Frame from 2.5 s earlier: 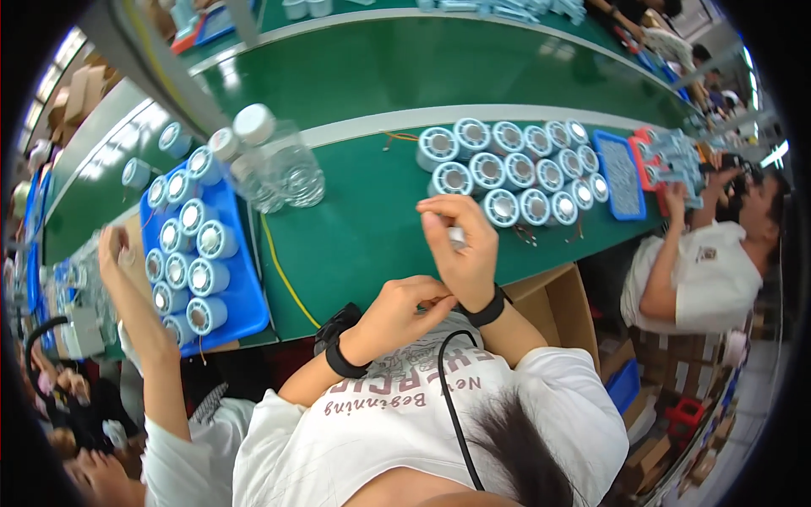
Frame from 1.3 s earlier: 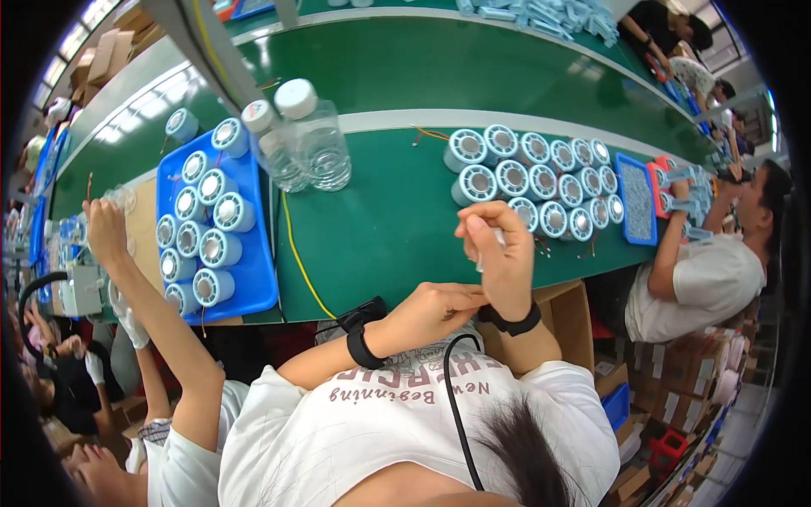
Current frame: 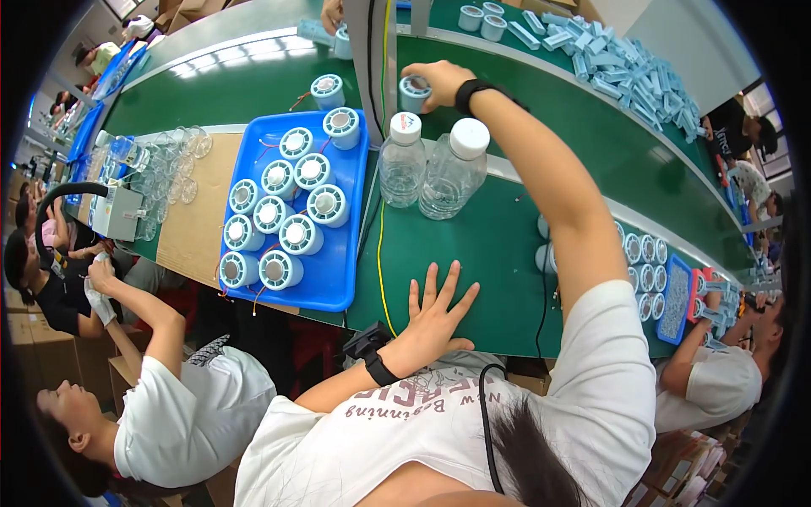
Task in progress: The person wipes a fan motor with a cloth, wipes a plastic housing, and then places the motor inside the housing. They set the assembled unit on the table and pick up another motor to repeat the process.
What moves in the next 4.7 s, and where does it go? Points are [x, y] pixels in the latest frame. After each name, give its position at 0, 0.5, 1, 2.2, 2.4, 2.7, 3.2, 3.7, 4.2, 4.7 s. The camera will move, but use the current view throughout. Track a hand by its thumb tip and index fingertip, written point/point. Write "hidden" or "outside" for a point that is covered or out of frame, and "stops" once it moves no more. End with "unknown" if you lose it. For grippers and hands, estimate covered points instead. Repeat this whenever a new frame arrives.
white wiping cloth: hidden [617, 252] [623, 324] [634, 209] [630, 204] [624, 197] [614, 186] [621, 320] [616, 321] [604, 321]
light blue fan motor: [414, 93] [582, 251] [587, 327] [453, 267] [428, 270] stops
clear plastic housing: [414, 96] [574, 248] [581, 327] hidden hidden hidden hidden hidden hidden hidden
light blue fan motor: [327, 91] [327, 91] [327, 91] [327, 91] [327, 91] [432, 103] [595, 211] [591, 316] [586, 319] [574, 317]
left hand: [468, 347]/[478, 287] [530, 315]/[523, 261] [566, 334]/[570, 300] [444, 292]/[456, 244] [423, 297]/[428, 246] [431, 294]/[424, 235] [481, 312]/[499, 268] [547, 352]/[574, 290] [557, 358]/[571, 276] [552, 321]/[555, 301]
right hand: [427, 110]/[412, 75] [579, 282]/[586, 206] [577, 375]/[595, 282] [623, 193]/[617, 179] [507, 104]/[492, 91] [425, 107]/[415, 76] [579, 215]/[570, 149] [587, 353]/[600, 274] [578, 358]/[585, 284] [563, 360]/[577, 273]

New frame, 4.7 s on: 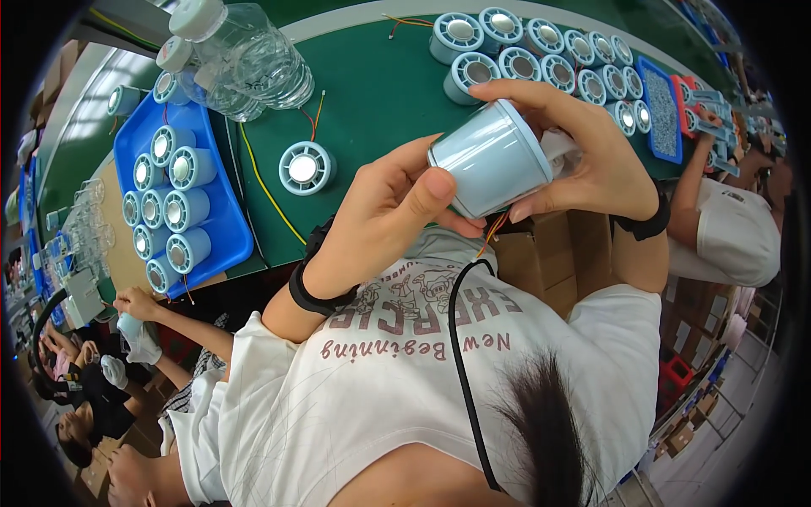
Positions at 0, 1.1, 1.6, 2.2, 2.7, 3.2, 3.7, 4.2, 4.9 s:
white wiping cloth: [560, 152] hidden [532, 221] [404, 297] [394, 207] [404, 217] hidden hidden hidden
light blue fan motor: [305, 167] [307, 166] [326, 249] [373, 268] [387, 214] hidden hidden hidden hidden
light blue fan motor: [492, 158] [639, 64] [639, 58] stops
left hand: [449, 179]/[474, 142] [336, 193]/[302, 132] [312, 252]/[309, 196] [394, 283]/[382, 244] [384, 195]/[391, 189] [403, 212]/[401, 194] [397, 199]/[398, 186] [360, 196]/[371, 193] [392, 194]/[398, 187]
right hand: [515, 224]/[482, 90] [632, 77]/[634, 41] [544, 220]/[542, 192] [405, 285]/[400, 273] [396, 208]/[399, 204] [407, 208]/[407, 204] [398, 190]/[392, 193] [386, 197]/[376, 196] [390, 189]/[389, 188]

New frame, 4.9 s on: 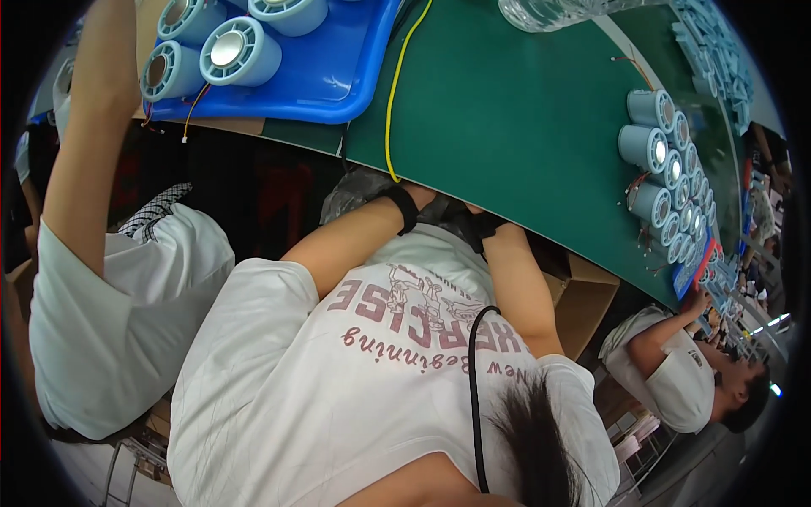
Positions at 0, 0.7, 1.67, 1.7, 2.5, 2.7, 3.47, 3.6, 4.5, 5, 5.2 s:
white wiping cloth: hidden hidden hidden hidden [493, 243] [533, 305] [718, 253] [713, 250] [673, 209] [666, 173] [605, 135]
light blue fan motor: hidden hidden hidden hidden [452, 204] [477, 253] [724, 249] [716, 241] [701, 158] [661, 131] [595, 111]
clear plastic housing: hidden hidden hidden hidden hidden hidden [729, 253] [719, 244] [616, 141] [567, 103] [677, 148]
left hand: [448, 166]/[456, 163] [458, 160]/[460, 161] [457, 159]/[459, 157] [458, 162]/[459, 159] [469, 188]/[463, 190] [490, 273]/[478, 239] [664, 279]/[753, 168] [649, 271]/[735, 174] [577, 179]/[603, 100] [546, 142]/[534, 53] [617, 195]/[631, 57]
right hand: [466, 162]/[462, 160] [477, 180]/[480, 176] [454, 165]/[450, 154] [453, 166]/[451, 156] [490, 243]/[479, 235] [528, 312]/[512, 298] [679, 278]/[709, 197] [684, 276]/[693, 192] [695, 189]/[675, 142] [655, 158]/[654, 125] [587, 123]/[606, 101]

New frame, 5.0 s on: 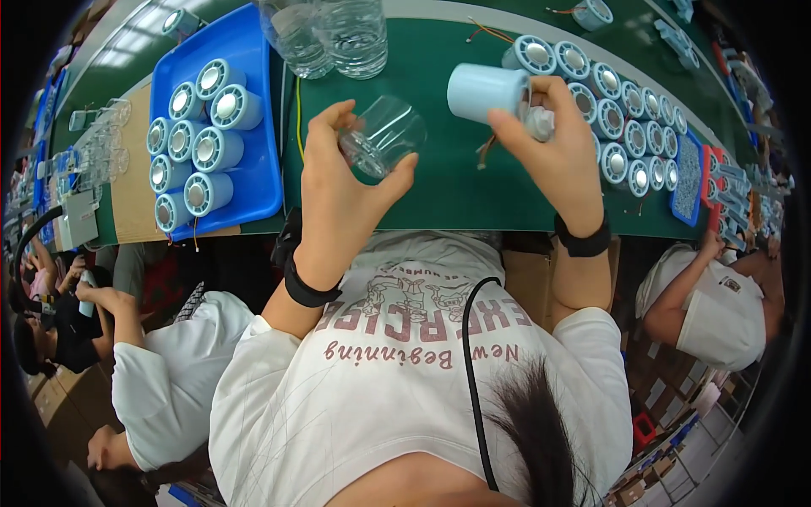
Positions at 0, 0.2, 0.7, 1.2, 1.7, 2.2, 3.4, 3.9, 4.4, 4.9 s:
white wiping cloth: [539, 122] [482, 119] [477, 152] [696, 167] hidden hidden [626, 182] [612, 160] [599, 141] [628, 37]
light blue fan motor: [488, 94] [448, 110] [445, 108] [445, 108] [445, 108] [445, 108] [445, 108] [445, 110] [474, 117] [429, 125]
clear plastic housing: [383, 137] [399, 140] [448, 182] [442, 184] [174, 59] [220, 45] stops
light blue fan motor: [592, 14] [592, 14] [592, 14] [592, 14] [592, 14] [655, 46] [565, 178] [531, 142] stops
left hand: [406, 164]/[357, 110] [430, 187]/[348, 101] [459, 275]/[370, 117] [459, 276]/[398, 135] [200, 63]/[159, 31] [228, 51]/[201, 38] [527, 165]/[536, 164] [452, 131]/[458, 79] [398, 83]/[465, 112] [385, 119]/[392, 81]
right hand: [501, 120]/[513, 83] [455, 121]/[471, 88] [492, 166]/[464, 123] [699, 150]/[685, 144] [654, 59]/[653, 43] [635, 52]/[643, 32] [568, 237]/[571, 122] [526, 173]/[542, 123] [589, 157]/[613, 118] [639, 36]/[631, 14]

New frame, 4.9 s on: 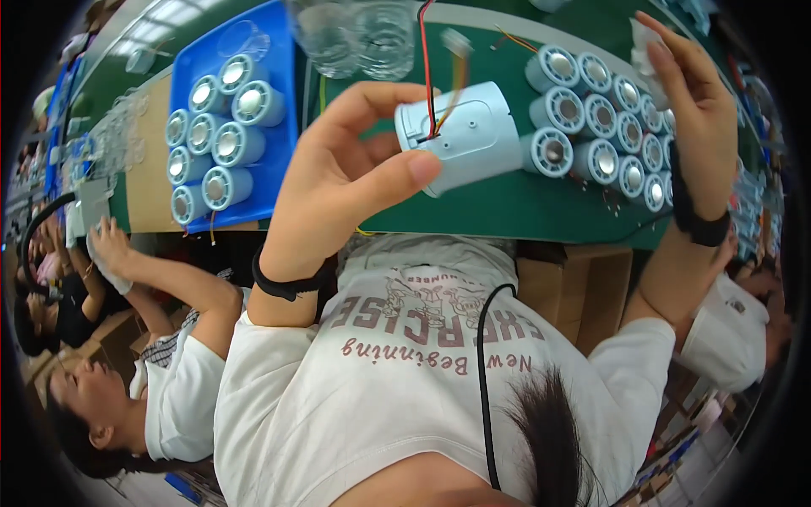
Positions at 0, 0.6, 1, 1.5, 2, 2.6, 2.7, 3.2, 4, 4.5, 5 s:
white wiping cloth: [650, 57] [617, 32] [623, 52] [634, 116] [640, 157] [605, 126] [580, 112] [558, 91] [610, 93] [636, 96] [597, 149]
light blue fan motor: [459, 137] [195, 64] [204, 63] stops
light blue fan motor: outside outside outside [599, 91] [546, 152] [460, 142] [417, 145] [431, 126] [513, 49] stops
light blue fan motor: outside outside outside outside outside outside outside outside [590, 15] [548, 78] [494, 141]
left hand: [418, 130]/[423, 91] [196, 37]/[190, 8] [198, 51]/[183, 56] [551, 158]/[553, 50] [485, 131]/[523, 137] [479, 173]/[443, 85] [477, 168]/[440, 81] [400, 87]/[472, 117] [412, 112]/[454, 106] [483, 166]/[450, 61] [461, 198]/[458, 111]
right hand: [661, 57]/[654, 33] [582, 1]/outside [582, 22]/outside [596, 122]/[568, 55] [589, 182]/[558, 63] [555, 176]/[508, 38] [557, 172]/[505, 45] [518, 152]/[466, 49] [598, 31]/outside [597, 114]/[569, 37] [552, 178]/[510, 84]

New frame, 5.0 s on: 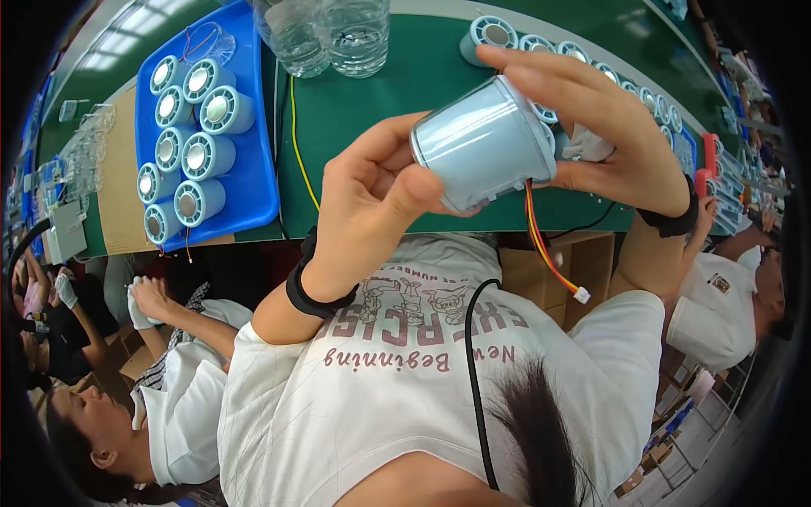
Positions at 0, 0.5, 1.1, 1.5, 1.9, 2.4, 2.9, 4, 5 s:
white wiping cloth: [587, 143] hidden hidden hidden hidden outside [574, 161] hidden hidden
light blue fan motor: [484, 143] [474, 123] [488, 115] [490, 89] stops
light blue fan motor: [176, 1] [176, 1] [176, 1] [176, 1] outside outside [507, 152] [484, 135] [480, 142]
light blue fan motor: [121, 48] [121, 48] [121, 48] [121, 48] [121, 48] [121, 48] hidden hidden outside
left hand: [451, 205]/[437, 108] [463, 181]/[439, 110] [445, 197]/[467, 193] [436, 191]/[453, 178] [422, 195]/[439, 178] [401, 151]/[404, 116] [478, 193]/[462, 120] [423, 148]/[418, 127] [401, 184]/[384, 123]
right hand: [538, 172]/[497, 80] [536, 150]/[497, 73] [498, 153]/[484, 89] [503, 75]/[498, 21] outside [512, 7]/outside [529, 216]/[505, 92] [479, 165]/[501, 113] outside

